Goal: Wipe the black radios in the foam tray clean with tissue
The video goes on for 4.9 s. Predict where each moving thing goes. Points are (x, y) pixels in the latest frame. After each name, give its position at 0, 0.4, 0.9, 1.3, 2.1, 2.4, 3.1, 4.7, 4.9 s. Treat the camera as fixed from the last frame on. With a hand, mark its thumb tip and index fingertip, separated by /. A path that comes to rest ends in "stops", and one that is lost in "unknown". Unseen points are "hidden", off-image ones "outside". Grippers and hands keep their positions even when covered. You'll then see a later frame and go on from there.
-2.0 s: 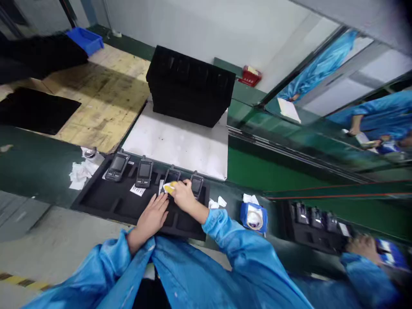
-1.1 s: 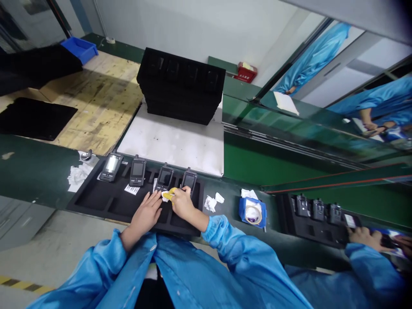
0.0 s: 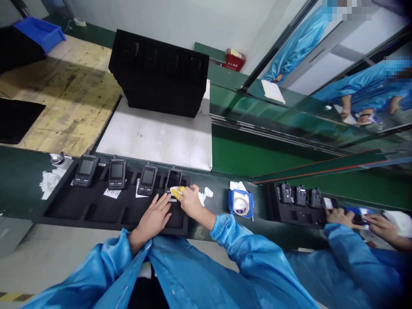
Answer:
black foam tray with four radios: (116, 197) (116, 197) (116, 197) (116, 197) (116, 197) (116, 197) (121, 197) (200, 144) (219, 138)
white tissue: (174, 191) (177, 183) (177, 174) (172, 190) (168, 187) (166, 198) (210, 207) stops
left hand: (169, 213)/(172, 205) (168, 212)/(172, 205) (168, 212)/(172, 204) (167, 211)/(171, 205) (167, 212)/(171, 207) (151, 209)/(156, 206) (55, 190)/(52, 195) unknown
right hand: (180, 195)/(173, 194) (184, 188)/(178, 186) (182, 177)/(179, 178) (178, 194)/(171, 192) (173, 189)/(169, 189) (173, 201)/(167, 202) (189, 211)/(190, 202) (230, 148)/(231, 148) (237, 159)/(237, 151)

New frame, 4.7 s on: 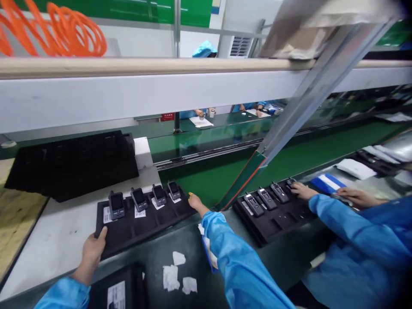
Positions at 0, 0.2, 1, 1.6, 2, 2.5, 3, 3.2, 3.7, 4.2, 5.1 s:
black foam tray with four radios: (143, 216) (156, 202) (206, 177) (227, 198) stops
right hand: (184, 196)/(187, 194) (192, 207)/(190, 198) (226, 274)/(219, 263) outside/(149, 308) outside outside outside outside outside outside outside

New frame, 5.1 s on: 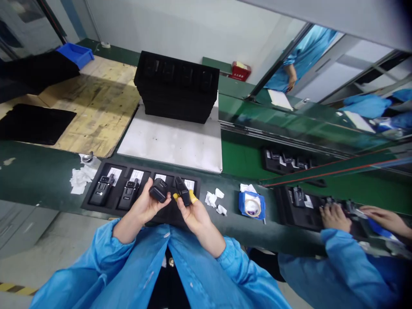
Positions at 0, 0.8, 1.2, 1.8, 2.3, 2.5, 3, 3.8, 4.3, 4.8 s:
black handheld radio: (183, 191) (190, 199) (187, 180) (188, 184) stops
black handheld radio: (159, 190) (161, 203) (164, 175) stops
black handheld radio: (129, 193) (129, 193) (129, 193) (129, 193) (124, 191) (123, 190) (116, 187) (112, 189) (117, 192) (118, 192)
black handheld radio: (102, 190) (102, 190) (102, 190) (102, 190) (107, 185) (109, 186) (98, 181) (83, 183) (81, 182) (88, 184)
left hand: (153, 179)/(165, 185) (166, 204)/(166, 190) (166, 175)/(164, 173) (128, 183)/(127, 179) (115, 194)/(106, 188) (115, 196)/(110, 185) (102, 184)/(110, 184) (85, 180)/(92, 180) (71, 199)/(92, 167) (90, 209)/(93, 166)
right hand: (187, 191)/(184, 189) (189, 208)/(195, 191) (187, 186)/(194, 177) (166, 194)/(167, 185) (127, 200)/(137, 189) (126, 199)/(138, 185) (119, 197)/(139, 178) (127, 190)/(122, 189) stops

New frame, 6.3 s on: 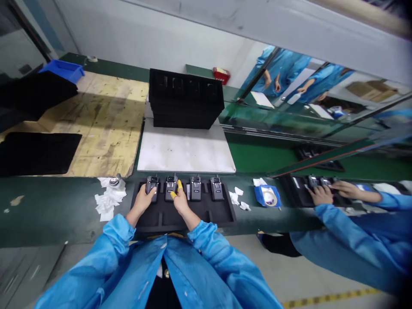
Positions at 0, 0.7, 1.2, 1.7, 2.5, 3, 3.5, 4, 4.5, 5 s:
black handheld radio: (152, 188) (151, 179) (147, 179) (148, 181) (150, 190) (150, 190) (150, 190) (150, 190) (150, 190) (155, 187)
white tissue: (234, 198) (234, 198) (236, 193) (246, 188) (177, 197) (142, 199) (125, 196) (118, 192) (121, 184) (178, 180)
left hand: (155, 187)/(151, 185) (163, 184)/(147, 173) (159, 183)/(145, 176) (158, 185)/(144, 177) (166, 202)/(167, 207) (139, 198)/(146, 196) (112, 208)/(119, 207) (110, 221)/(115, 223) (125, 208)/(128, 209) (161, 194)/(150, 178)
right hand: (171, 192)/(177, 179) (247, 189)/(244, 183) (238, 199)/(237, 197) (244, 189)/(240, 187) (186, 188)/(182, 187) (147, 197)/(146, 191) (129, 198)/(130, 200) (123, 194)/(124, 196) (128, 186)/(127, 188) (183, 182)/(178, 180)

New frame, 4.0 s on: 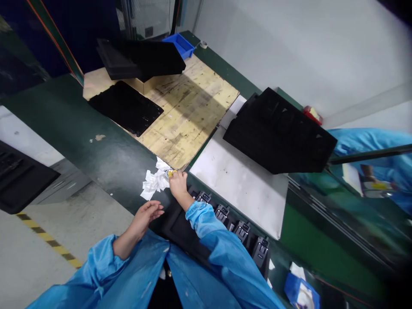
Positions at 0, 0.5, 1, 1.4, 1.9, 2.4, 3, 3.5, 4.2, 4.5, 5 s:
black handheld radio: (221, 215) (221, 215) (221, 215) (221, 215) (221, 215) (221, 215) (221, 215) (221, 215) (221, 215) (228, 209) (270, 263)
black handheld radio: (203, 200) (203, 200) (204, 195) (212, 217) (232, 247) (234, 256) (232, 253) (231, 251) (204, 199) stops
white tissue: (169, 173) (178, 171) (236, 209) (245, 223) (248, 243) (257, 256) (261, 251) (260, 246) (276, 264) (281, 264) (280, 258)
left hand: (161, 204)/(160, 205) (179, 202)/(177, 202) (206, 205)/(203, 183) (208, 226)/(218, 207) (225, 254)/(242, 236) (229, 259)/(249, 244) (227, 260)/(247, 244) (228, 256)/(244, 237) (223, 209)/(216, 190) (223, 216)/(222, 194) (251, 261)/(267, 244)
right hand: (171, 178)/(170, 180) (183, 177)/(179, 177) (239, 215)/(233, 208) (251, 231)/(244, 220) (254, 257)/(239, 252) (268, 272)/(248, 260) (270, 268)/(252, 260) (266, 261)/(255, 255) (281, 282)/(273, 277) (286, 279)/(277, 273) (285, 273)/(274, 264)

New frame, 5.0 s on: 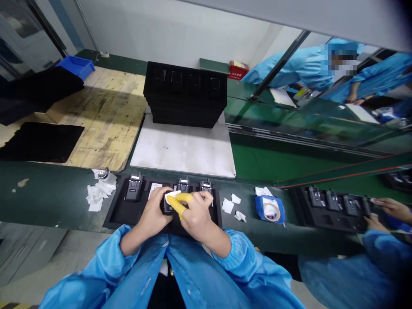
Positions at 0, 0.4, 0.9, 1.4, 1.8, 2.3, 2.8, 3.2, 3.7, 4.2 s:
black handheld radio: (183, 186) (183, 186) (183, 186) (183, 186) (183, 186) (188, 191) (202, 212) (204, 214) stops
black handheld radio: (167, 203) (167, 208) (174, 214) (162, 183) (163, 185) (164, 189) stops
white tissue: (171, 196) (172, 199) (178, 201) (208, 199) (225, 206) (222, 201) (207, 200) (209, 201) (213, 200) (214, 200)
left hand: (166, 212)/(172, 192) (166, 216)/(173, 196) (175, 219)/(180, 200) (170, 188)/(159, 180) (176, 185)/(164, 174) (189, 201)/(185, 182) (201, 218)/(207, 199) (205, 219)/(211, 200) (207, 218)/(211, 199) (209, 215)/(212, 200)
right hand: (181, 205)/(171, 203) (182, 206)/(174, 207) (190, 211)/(178, 209) (221, 209)/(212, 206) (236, 216)/(230, 215) (231, 207)/(222, 203) (216, 208)/(207, 208) (221, 210)/(210, 211) (224, 209)/(210, 207) (222, 209)/(210, 207)

